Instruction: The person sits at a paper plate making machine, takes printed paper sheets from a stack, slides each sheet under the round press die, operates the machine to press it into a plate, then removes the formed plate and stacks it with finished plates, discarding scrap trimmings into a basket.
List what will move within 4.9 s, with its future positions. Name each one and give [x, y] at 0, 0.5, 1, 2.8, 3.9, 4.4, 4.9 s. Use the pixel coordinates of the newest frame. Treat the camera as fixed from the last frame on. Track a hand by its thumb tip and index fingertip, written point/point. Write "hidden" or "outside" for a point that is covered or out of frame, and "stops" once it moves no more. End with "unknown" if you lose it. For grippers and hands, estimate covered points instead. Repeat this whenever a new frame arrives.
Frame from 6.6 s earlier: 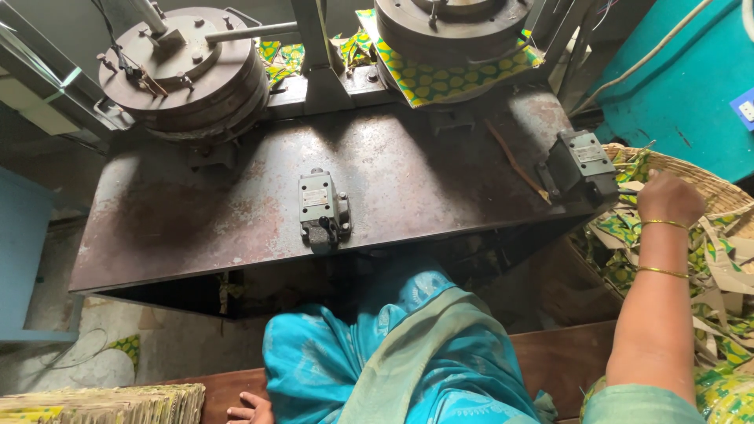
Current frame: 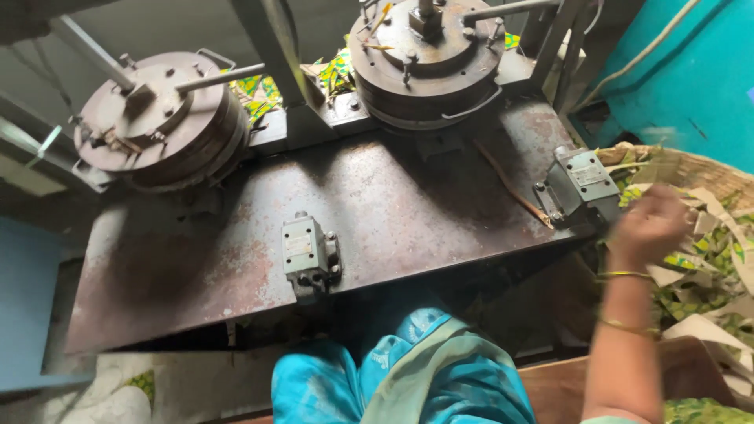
leaf-print paper plate: hidden hidden hidden [102, 205] [102, 205] [99, 188] [143, 211]
black valve lever: [313, 281] [313, 281] hidden [348, 256] [341, 271] stops
right hand: [644, 194]/[640, 196] [411, 237]/[416, 217] [257, 267]/[254, 258] [288, 239]/[283, 236] [275, 280]/[276, 259] [173, 217]/[145, 186] [190, 228]/[195, 218]

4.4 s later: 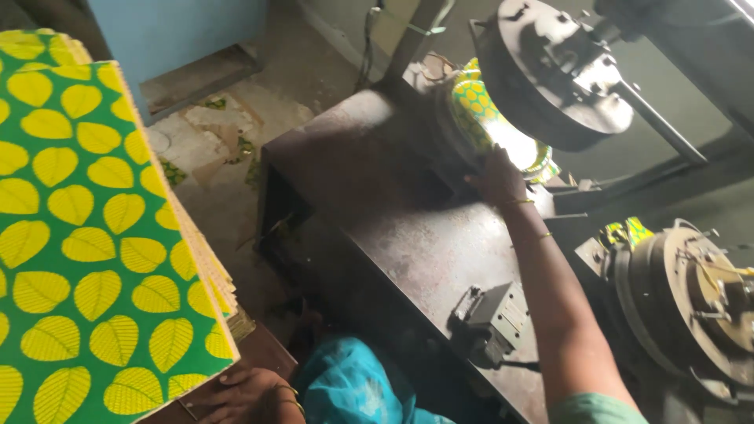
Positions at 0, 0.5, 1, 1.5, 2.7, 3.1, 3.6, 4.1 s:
leaf-print paper plate: [495, 124] [470, 158] [411, 255] [406, 273] [400, 287] [407, 286] [416, 265] [405, 283]
paper scrap trimming: hidden hidden [361, 192] [341, 220] [414, 378] [425, 377] [405, 358] [416, 372]
right hand: [465, 180]/[486, 145] [447, 190]/[457, 189] [421, 330]/[423, 307] [376, 314]/[369, 292] [430, 385]/[421, 377] [447, 378]/[445, 369] [418, 356]/[411, 352] [425, 373]/[416, 364]

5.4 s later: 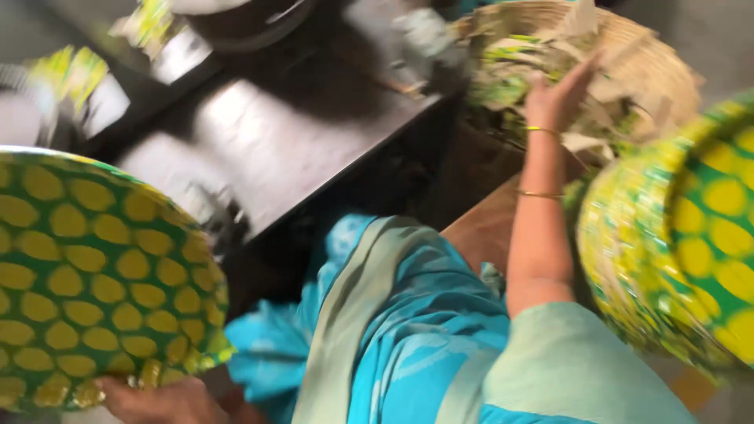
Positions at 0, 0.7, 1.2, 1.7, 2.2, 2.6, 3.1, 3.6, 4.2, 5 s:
leaf-print paper plate: [94, 277] [730, 205] [752, 200] [752, 200] hidden hidden hidden hidden hidden hidden
leaf-print paper sheet: outside outside outside outside outside outside [127, 412] [36, 344] outside outside
left hand: [135, 359]/[141, 336] [611, 129]/[597, 76] outside [677, 318]/[733, 249] outside outside outside/[188, 422] [250, 409]/outside outside outside
right hand: [535, 78]/[588, 47] [444, 172]/[470, 134] [431, 192]/[446, 155] [456, 194]/[466, 164] [405, 199]/[398, 171] [372, 215]/[362, 188] [260, 367]/[222, 378] [167, 275]/[146, 286] [90, 187]/[82, 188] [76, 180]/[55, 175]

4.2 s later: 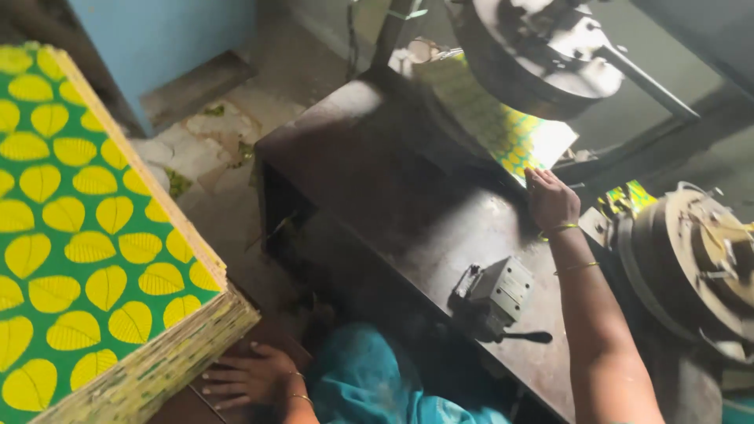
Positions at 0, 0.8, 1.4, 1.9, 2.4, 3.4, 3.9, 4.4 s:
leaf-print paper sheet: [501, 118] [467, 90] [468, 93] [470, 96] [463, 93] [464, 137] stops
black valve lever: [528, 337] [528, 337] [528, 337] [528, 337] [528, 337] [503, 344] stops
right hand: [532, 179]/[527, 171] [512, 154]/[512, 139] [506, 155]/[513, 141] [509, 155]/[516, 145] [495, 182]/[504, 145] [462, 358]/[447, 331] [465, 353]/[451, 325] [466, 353]/[451, 325]

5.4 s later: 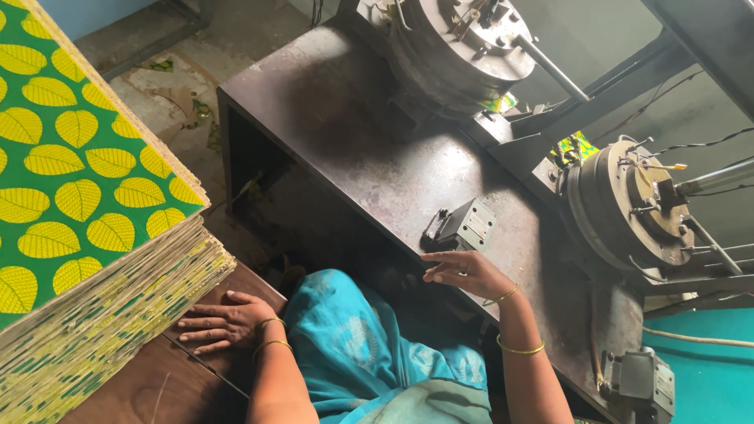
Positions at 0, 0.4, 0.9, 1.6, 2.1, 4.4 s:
leaf-print paper sheet: [77, 171] [77, 171] [77, 171] [77, 171] outside [519, 302]
left hand: [228, 291]/[189, 308] [227, 291]/[187, 308] [225, 291]/[185, 310] [217, 296]/[175, 316] [217, 302]/[179, 317] [326, 286]/[321, 265]
right hand: [437, 280]/[423, 257] [437, 279]/[424, 257] [439, 276]/[426, 255] [445, 251]/[431, 232] [138, 259]/[68, 203] [693, 390]/[699, 400]

